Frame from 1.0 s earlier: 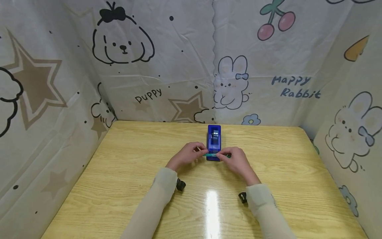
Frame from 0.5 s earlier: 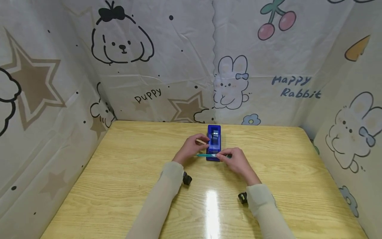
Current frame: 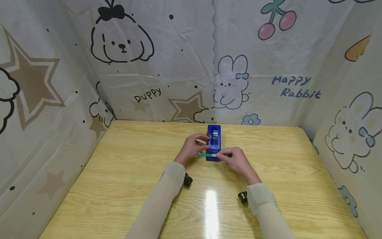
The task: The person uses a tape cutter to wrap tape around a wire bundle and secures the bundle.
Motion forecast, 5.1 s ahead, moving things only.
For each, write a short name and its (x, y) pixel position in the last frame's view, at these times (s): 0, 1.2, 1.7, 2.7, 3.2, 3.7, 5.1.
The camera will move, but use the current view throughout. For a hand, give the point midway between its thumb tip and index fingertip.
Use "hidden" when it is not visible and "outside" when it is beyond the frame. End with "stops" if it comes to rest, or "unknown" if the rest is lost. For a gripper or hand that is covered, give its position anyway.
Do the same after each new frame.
green wire bundle: (213, 155) (212, 155) (213, 157) (213, 164) (213, 163) (212, 163) (215, 161)
left hand: (209, 142) (209, 142) (209, 142) (209, 143) (202, 151) (207, 162) (205, 160)
right hand: (216, 154) (215, 155) (216, 157) (215, 163) (215, 163) (215, 163) (222, 159)

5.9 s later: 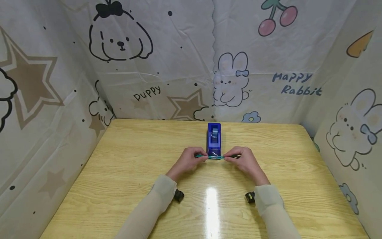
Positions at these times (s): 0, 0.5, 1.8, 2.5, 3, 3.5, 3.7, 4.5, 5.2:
right hand: (223, 156) (217, 150) (214, 150) (214, 150) stops

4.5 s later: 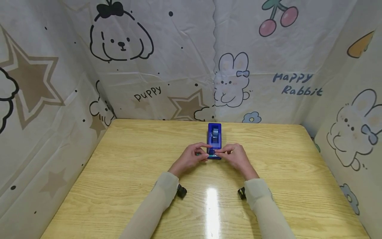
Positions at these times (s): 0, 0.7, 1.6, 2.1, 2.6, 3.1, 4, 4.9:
left hand: (209, 150) (209, 150) (209, 151) (210, 151) (209, 150) (207, 155) (206, 158) (207, 158)
right hand: (214, 152) (214, 154) (215, 155) (215, 154) (217, 154) (216, 156) (216, 159) (215, 159)

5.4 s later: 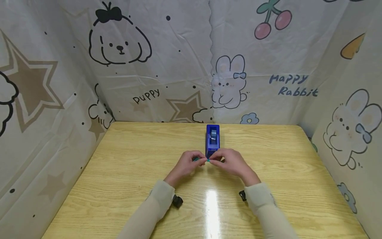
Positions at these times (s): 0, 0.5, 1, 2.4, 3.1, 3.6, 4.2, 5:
green wire bundle: (210, 161) (210, 161) (211, 161) (212, 161) (212, 160) (211, 162) (209, 170) (207, 176)
left hand: (206, 159) (206, 158) (205, 158) (201, 159) (200, 158) (200, 160) (197, 167) (195, 174)
right hand: (209, 160) (209, 161) (213, 162) (224, 162) (223, 161) (224, 162) (221, 169) (218, 175)

